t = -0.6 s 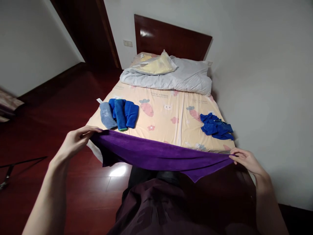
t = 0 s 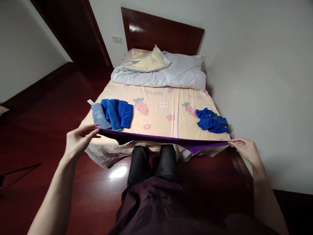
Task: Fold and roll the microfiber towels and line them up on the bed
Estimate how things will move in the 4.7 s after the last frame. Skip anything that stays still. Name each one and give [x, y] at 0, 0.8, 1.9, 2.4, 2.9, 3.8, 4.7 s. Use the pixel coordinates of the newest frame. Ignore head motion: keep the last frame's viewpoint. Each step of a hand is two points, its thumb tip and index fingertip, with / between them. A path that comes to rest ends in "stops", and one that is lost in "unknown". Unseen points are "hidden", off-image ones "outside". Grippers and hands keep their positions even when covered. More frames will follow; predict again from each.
purple microfiber towel: [161, 140] [167, 135] [165, 122] [165, 123] stops
left hand: [102, 129]/[100, 125] [124, 107]/[123, 109] [133, 135]/[134, 136] [129, 139]/[132, 139] [145, 126]/[147, 124] [154, 129]/[155, 125] [155, 130]/[155, 124]
right hand: [228, 142]/[230, 142] [223, 121]/[222, 121] [201, 138]/[199, 138] [202, 141]/[200, 141] [181, 128]/[180, 125] [182, 123]/[183, 119] unknown

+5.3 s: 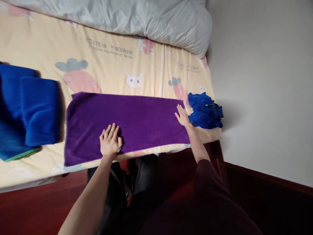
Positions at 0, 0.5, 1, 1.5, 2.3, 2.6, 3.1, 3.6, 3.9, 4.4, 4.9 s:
purple microfiber towel: [133, 124] [142, 123] [142, 123] [144, 124] [139, 123] [137, 122] [138, 124] [139, 126] stops
left hand: [122, 136]/[121, 125] [120, 135]/[121, 125] [74, 103]/[78, 99] [75, 89]/[76, 87] [93, 103]/[81, 93] [93, 103]/[82, 93] [89, 149]/[80, 136] [105, 185]/[97, 176] [107, 184]/[101, 175] [112, 177]/[113, 167] [136, 112]/[139, 110]
right hand: [177, 114]/[177, 107] [170, 106]/[175, 101] [171, 105]/[179, 101] [171, 105]/[179, 101] [177, 108]/[180, 102] [178, 107]/[182, 101] [181, 128]/[182, 121] [185, 152]/[182, 144] [156, 167]/[155, 160] [140, 157]/[142, 155] [144, 147]/[141, 146]

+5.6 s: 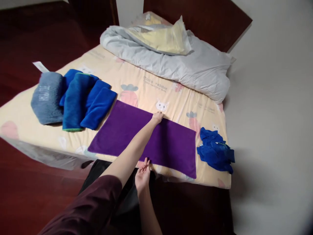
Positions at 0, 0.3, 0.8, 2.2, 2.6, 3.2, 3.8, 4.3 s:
purple microfiber towel: [152, 139] [152, 140] [151, 138] [214, 137] [277, 142] outside [159, 136] [155, 124]
left hand: [161, 118]/[163, 118] [162, 117]/[163, 115] [163, 114]/[164, 113] outside unknown

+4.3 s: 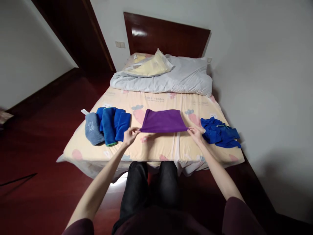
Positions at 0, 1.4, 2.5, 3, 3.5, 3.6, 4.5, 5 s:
purple microfiber towel: [163, 121] [161, 141] [160, 139] [161, 139] [161, 137] [161, 138] [162, 140] [162, 141]
left hand: [140, 131]/[139, 130] [138, 154]/[139, 153] [154, 127]/[152, 121] [152, 126]/[151, 120] [152, 144]/[152, 137] [149, 145]/[148, 138] [139, 161]/[141, 153] [139, 160]/[144, 156]
right hand: [187, 130]/[189, 129] [184, 154]/[185, 155] [169, 128]/[171, 123] [171, 127]/[173, 122] [170, 144]/[171, 137] [176, 144]/[178, 138] [180, 157]/[181, 151] [183, 160]/[180, 156]

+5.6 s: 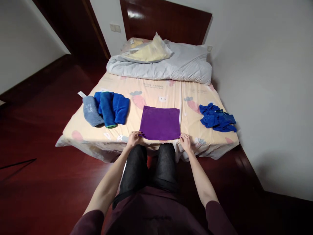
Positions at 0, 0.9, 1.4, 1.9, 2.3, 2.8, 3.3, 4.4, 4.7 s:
left hand: [140, 136]/[142, 135] [139, 128]/[139, 129] [139, 132]/[138, 133] [138, 132]/[138, 133] [138, 132]/[138, 133] [139, 132]/[137, 134] [139, 132]/[138, 133] [144, 137]/[144, 132] [140, 136]/[143, 132]
right hand: [181, 138]/[178, 137] [181, 131]/[180, 130] [177, 135]/[178, 134] [176, 134]/[178, 135] [177, 132]/[178, 135] [176, 132]/[179, 135] [176, 133]/[178, 134] [173, 137]/[173, 133] [177, 137]/[174, 133]

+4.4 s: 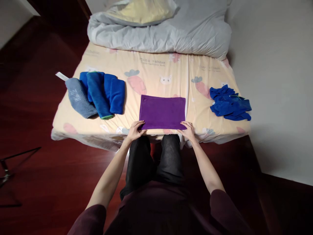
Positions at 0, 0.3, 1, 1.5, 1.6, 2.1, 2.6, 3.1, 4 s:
left hand: [146, 129]/[145, 123] [142, 128]/[145, 123] [140, 125]/[143, 121] [140, 123]/[141, 122] [140, 122]/[140, 123] [140, 121]/[138, 126] [139, 121]/[138, 122] stops
right hand: [179, 129]/[179, 123] [183, 128]/[180, 123] [185, 127]/[182, 122] [184, 124]/[183, 122] [184, 123]/[184, 124] [185, 122]/[187, 127] [185, 122]/[186, 127] [184, 122]/[185, 124] [184, 122]/[185, 122]

